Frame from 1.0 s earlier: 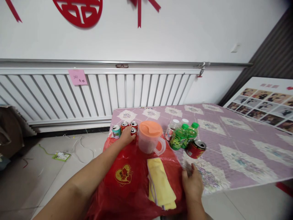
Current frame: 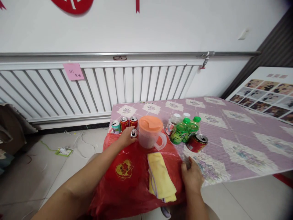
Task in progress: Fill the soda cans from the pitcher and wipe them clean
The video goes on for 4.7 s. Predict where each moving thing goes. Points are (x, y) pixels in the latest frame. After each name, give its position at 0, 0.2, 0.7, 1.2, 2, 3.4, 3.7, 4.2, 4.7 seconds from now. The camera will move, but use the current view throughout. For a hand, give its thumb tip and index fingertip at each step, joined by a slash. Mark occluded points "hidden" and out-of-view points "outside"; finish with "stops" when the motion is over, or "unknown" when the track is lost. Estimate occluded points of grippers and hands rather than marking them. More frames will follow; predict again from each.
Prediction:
red soda can: (134, 136) (134, 137) (124, 137) (120, 157) stops
clear pitcher with orange lid: (150, 133) (150, 133) (150, 133) (150, 133) (150, 133) (145, 131) (143, 127) (152, 125) (148, 142)
left hand: (135, 139)/(136, 127) (133, 141)/(136, 128) (126, 140)/(124, 128) (122, 161)/(120, 145) (122, 164)/(120, 147) stops
right hand: (184, 162)/(189, 157) (184, 162)/(188, 157) (183, 162)/(187, 157) (182, 161)/(186, 157) (181, 161)/(184, 158) (155, 129)/(156, 134) (152, 118)/(155, 126) (166, 110)/(171, 123) (155, 120)/(166, 136)

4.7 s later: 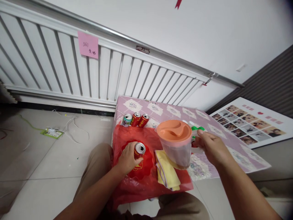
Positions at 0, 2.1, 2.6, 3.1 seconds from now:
clear pitcher with orange lid: (176, 144) (167, 151) hidden hidden
right hand: (197, 129)/(201, 144) (168, 135)/(177, 142) unknown

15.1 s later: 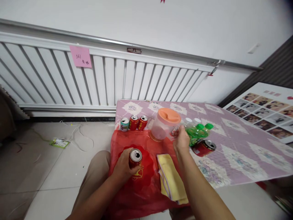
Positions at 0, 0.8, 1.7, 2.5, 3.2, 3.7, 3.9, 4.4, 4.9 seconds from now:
yellow cloth: (171, 178) (172, 178) (180, 173) (147, 156) (150, 161) (149, 168) (148, 170) (153, 177) (144, 171)
right hand: (182, 124)/(178, 131) (169, 162)/(171, 154) (179, 163)/(179, 152) (142, 150)/(135, 149) (146, 154)/(143, 153) (147, 160)/(142, 155) (147, 164)/(142, 157) (155, 173)/(147, 164) (144, 169)/(140, 158)

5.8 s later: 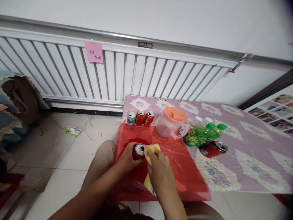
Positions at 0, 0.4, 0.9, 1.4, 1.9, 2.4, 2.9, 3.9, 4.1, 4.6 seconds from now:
red soda can: (139, 153) (139, 152) (140, 152) (138, 151) (140, 153) (140, 153) (139, 151) (143, 154) (142, 153) (145, 158)
yellow cloth: (150, 164) (149, 170) (150, 168) (146, 160) (154, 158) (154, 167) (148, 163) (160, 170) (155, 171) (156, 175)
left hand: (142, 160)/(139, 145) (143, 160)/(139, 143) (143, 161)/(141, 144) (142, 159)/(141, 144) (141, 161)/(142, 143) (141, 160)/(141, 143) (143, 158)/(140, 142) (145, 162)/(145, 143) (144, 162)/(144, 142) (148, 168)/(146, 142)
right hand: (153, 164)/(147, 151) (152, 171)/(146, 158) (153, 168)/(147, 153) (147, 167)/(138, 153) (156, 158)/(150, 147) (158, 165)/(150, 153) (154, 160)/(149, 144) (165, 166)/(167, 153) (157, 164)/(161, 150) (158, 163)/(156, 150)

